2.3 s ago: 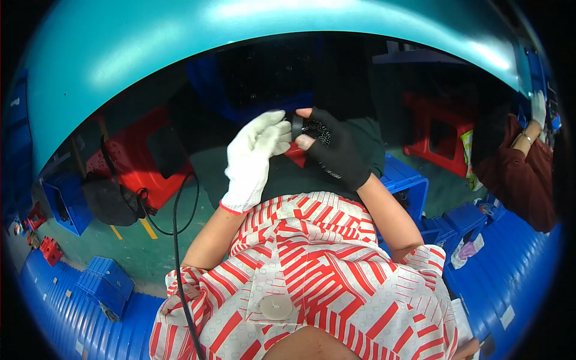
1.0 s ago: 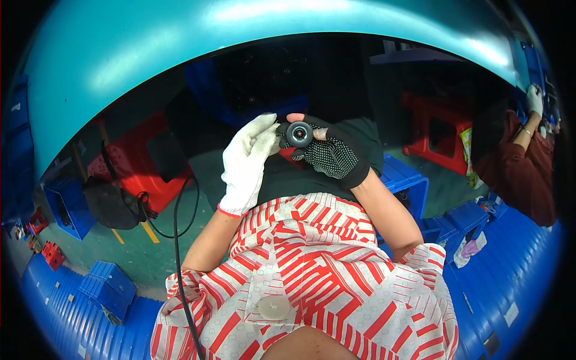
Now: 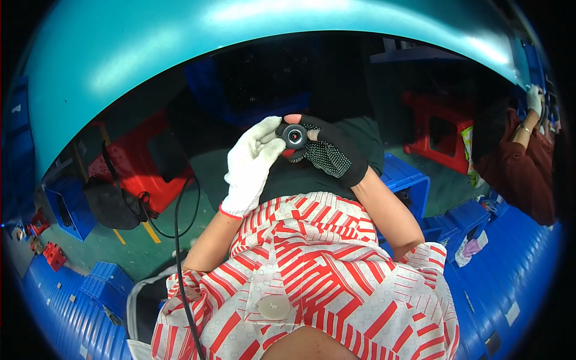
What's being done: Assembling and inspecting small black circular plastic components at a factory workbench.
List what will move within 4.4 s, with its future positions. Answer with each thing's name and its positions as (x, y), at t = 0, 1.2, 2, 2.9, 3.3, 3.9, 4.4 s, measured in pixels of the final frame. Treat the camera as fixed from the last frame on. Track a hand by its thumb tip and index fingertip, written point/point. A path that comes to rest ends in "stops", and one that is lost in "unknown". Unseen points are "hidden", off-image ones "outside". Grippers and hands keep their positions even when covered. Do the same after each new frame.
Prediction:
right hand: (313, 132)/(290, 118) (298, 139)/(292, 123) (296, 141)/(290, 127) (290, 141)/(290, 137) (293, 145)/(289, 130) (286, 147)/(281, 136) (277, 145)/(275, 136)

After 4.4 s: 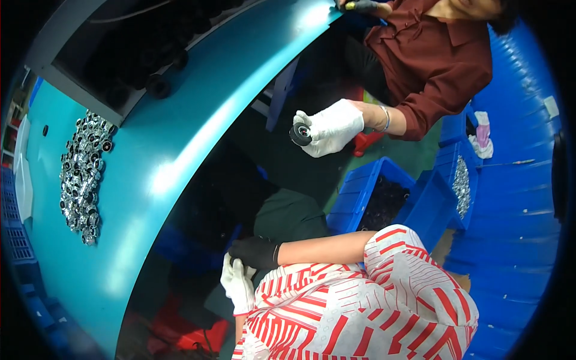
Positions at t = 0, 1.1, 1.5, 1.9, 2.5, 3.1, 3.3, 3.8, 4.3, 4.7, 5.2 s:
black rubber toy tire: hidden hidden hidden hidden (239, 267) (230, 260) stops
left hand: (239, 260)/(234, 249) (243, 252)/(239, 246) (243, 251)/(235, 244) (237, 261)/(226, 244) (237, 268)/(225, 257) (231, 261)/(224, 246) (231, 261)/(225, 245) (226, 262)/(228, 248) (221, 266)/(227, 249) (222, 264)/(229, 249) (226, 263)/(226, 250)
right hand: (240, 262)/(235, 258) (244, 257)/(236, 254) (245, 265)/(234, 258) (232, 249)/(235, 255) (232, 251)/(237, 263) (239, 261)/(227, 253) (240, 254)/(229, 246) (241, 254)/(228, 245) (246, 255)/(231, 244) stops

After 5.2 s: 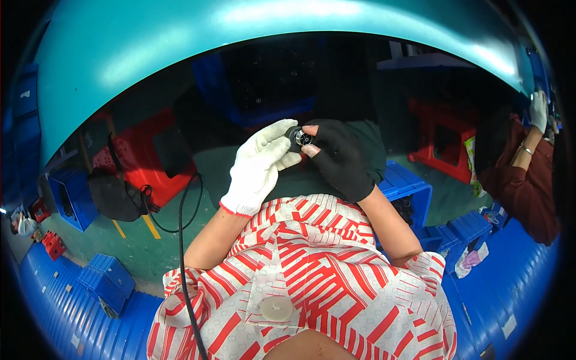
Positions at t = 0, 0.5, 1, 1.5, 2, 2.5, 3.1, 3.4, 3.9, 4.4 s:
black rubber toy tire: (296, 138) (294, 138) (286, 136) (286, 123) (283, 130) (290, 127) (281, 136) (289, 111) (298, 121) (291, 130)
chrome wheel hub: (303, 138) (300, 140) (292, 135) (285, 130) hidden hidden hidden (288, 116) (300, 122) hidden
left hand: (284, 138)/(293, 123) (286, 140)/(293, 125) (290, 144)/(283, 123) (293, 134)/(284, 108) (286, 130)/(286, 116) (288, 126)/(289, 111) (288, 140)/(287, 119) (295, 125)/(285, 84) (299, 133)/(298, 102) (294, 132)/(296, 115)
right hand: (309, 149)/(309, 131) (307, 152)/(305, 134) (294, 154)/(294, 137) (291, 134)/(291, 116) (289, 136)/(291, 125) (299, 140)/(295, 118) unknown

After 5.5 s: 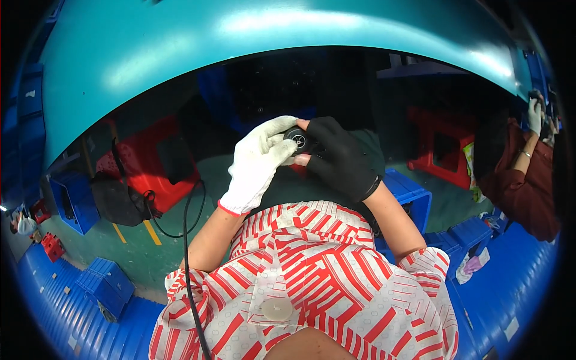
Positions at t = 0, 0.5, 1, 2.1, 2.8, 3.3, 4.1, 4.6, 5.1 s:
left hand: (292, 140)/(292, 119) (294, 143)/(293, 118) (298, 146)/(289, 108) (296, 146)/(292, 117) (295, 139)/(299, 121) (305, 150)/(295, 122) (299, 151)/(289, 120) (299, 149)/(292, 118) (289, 133)/(294, 121)
right hand: (304, 154)/(303, 124) (300, 154)/(305, 131) (309, 149)/(306, 128) (302, 160)/(301, 133) (303, 156)/(308, 124) (299, 155)/(304, 128) (308, 142)/(307, 130) (306, 140)/(301, 127) (302, 156)/(301, 128)

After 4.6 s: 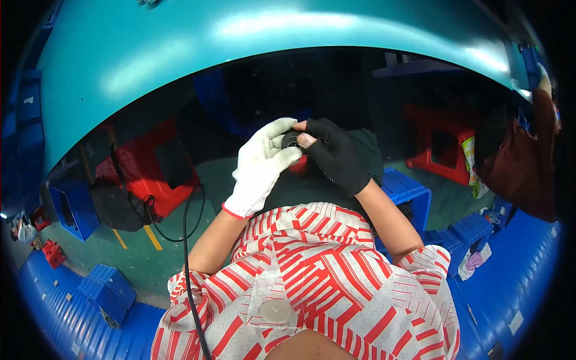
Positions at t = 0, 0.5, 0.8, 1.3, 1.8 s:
left hand: (298, 150)/(290, 120) (287, 135)/(292, 122) (291, 142)/(289, 124) (281, 135)/(284, 122) (287, 142)/(286, 127)
right hand: (304, 141)/(298, 129) (301, 158)/(298, 129) (296, 157)/(294, 127) (296, 156)/(294, 125) (293, 161)/(286, 131)

